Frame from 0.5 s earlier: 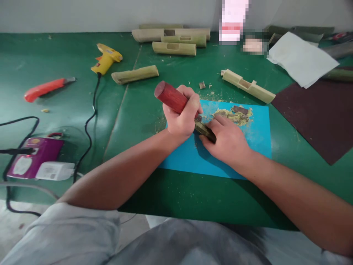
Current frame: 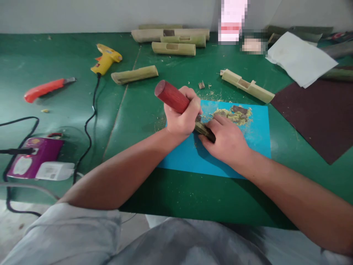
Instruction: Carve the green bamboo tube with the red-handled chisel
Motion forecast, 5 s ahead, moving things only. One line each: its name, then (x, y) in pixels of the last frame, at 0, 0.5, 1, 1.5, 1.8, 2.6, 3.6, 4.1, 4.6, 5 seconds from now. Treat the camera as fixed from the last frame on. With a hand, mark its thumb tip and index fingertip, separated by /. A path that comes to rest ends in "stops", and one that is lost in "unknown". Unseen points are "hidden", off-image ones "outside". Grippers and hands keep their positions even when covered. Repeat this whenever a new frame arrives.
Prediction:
left hand: (201, 94)/(198, 112) (199, 101)/(193, 117) (202, 96)/(196, 113) (202, 102)/(192, 117) (196, 90)/(192, 109) (201, 96)/(194, 114) (199, 92)/(196, 113) (196, 96)/(189, 113) (194, 90)/(191, 108) (199, 91)/(197, 111)

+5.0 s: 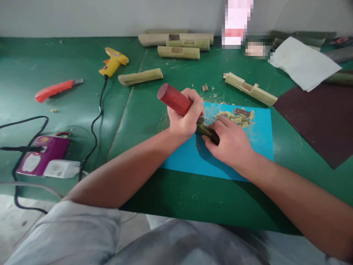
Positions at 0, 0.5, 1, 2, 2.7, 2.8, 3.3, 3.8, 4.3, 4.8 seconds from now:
red-handled chisel: (181, 105) (183, 105) (191, 107) (186, 105) (185, 100) (186, 101) (188, 102) (185, 102) (191, 104) (189, 103)
left hand: (204, 93)/(201, 113) (203, 95)/(202, 114) (217, 101)/(206, 115) (210, 97)/(203, 116) (210, 94)/(201, 112) (211, 94)/(201, 112) (213, 98)/(203, 116) (210, 93)/(201, 114) (209, 101)/(199, 119) (213, 96)/(202, 114)

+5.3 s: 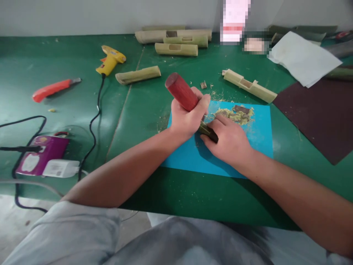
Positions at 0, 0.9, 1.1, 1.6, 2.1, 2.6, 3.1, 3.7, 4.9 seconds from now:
red-handled chisel: (187, 99) (184, 98) (186, 98) (180, 95) (186, 99) (184, 96) (184, 99) (179, 100) (187, 101)
left hand: (210, 93)/(203, 110) (209, 90)/(201, 110) (209, 91)/(202, 111) (204, 88)/(196, 110) (211, 92)/(201, 110) (205, 92)/(195, 114) (207, 91)/(201, 111) (205, 88)/(199, 109) (212, 93)/(201, 113)

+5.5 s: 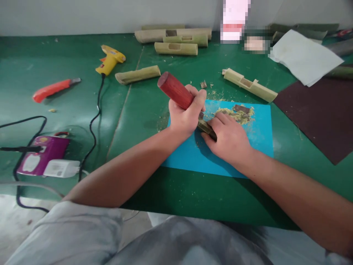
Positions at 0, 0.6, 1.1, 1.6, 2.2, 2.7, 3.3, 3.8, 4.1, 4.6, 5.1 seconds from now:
left hand: (204, 88)/(200, 108) (208, 88)/(201, 107) (207, 86)/(200, 106) (214, 91)/(202, 111) (208, 87)/(198, 110) (211, 95)/(200, 113) (201, 92)/(196, 111) (211, 95)/(201, 112) (213, 94)/(199, 111) (200, 89)/(193, 109) (204, 86)/(197, 107)

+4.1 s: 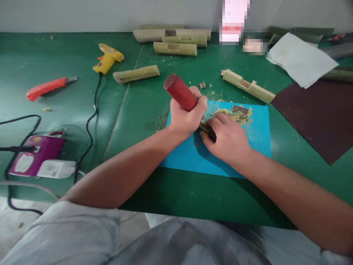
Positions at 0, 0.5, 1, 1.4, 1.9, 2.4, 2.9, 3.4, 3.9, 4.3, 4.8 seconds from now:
red-handled chisel: (186, 99) (175, 94) (180, 96) (181, 96) (181, 93) (184, 95) (182, 94) (184, 98) (177, 93) (184, 100) (183, 96)
left hand: (212, 94)/(198, 111) (200, 90)/(193, 110) (204, 87)/(196, 108) (204, 89)/(198, 108) (200, 90)/(191, 108) (208, 88)/(201, 108) (204, 87)/(198, 106) (208, 88)/(199, 110) (199, 89)/(192, 109) (207, 93)/(199, 113) (207, 88)/(201, 109)

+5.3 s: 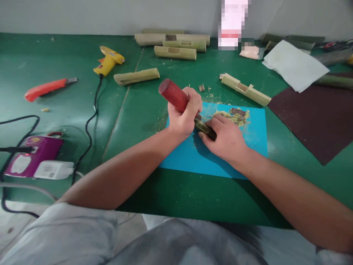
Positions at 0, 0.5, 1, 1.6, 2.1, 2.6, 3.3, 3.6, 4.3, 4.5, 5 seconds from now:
red-handled chisel: (180, 101) (173, 97) (174, 97) (178, 100) (170, 91) (149, 85) (157, 117) (169, 124) (183, 139) (172, 119) (171, 111)
dark green bamboo tube: (205, 129) (203, 128) (202, 128) (202, 130) (201, 126) (200, 130) (199, 136) (203, 133) (208, 135) (201, 135) (198, 133)
left hand: (199, 90)/(196, 110) (193, 90)/(188, 111) (195, 86)/(193, 106) (201, 90)/(193, 112) (191, 100)/(185, 110) (166, 66)/(170, 96) (171, 105)/(179, 119) (190, 118)/(188, 124) (202, 129)/(198, 137) (192, 117)/(192, 126) (187, 109)/(186, 113)
right hand: (202, 132)/(207, 133) (202, 132)/(206, 133) (202, 132)/(205, 132) (201, 134)/(203, 134) (199, 133)/(203, 134) (204, 134)/(201, 126) (206, 138)/(201, 130) (204, 137)/(201, 130) (204, 138)/(206, 136) (203, 139)/(204, 135) (204, 139)/(204, 134)

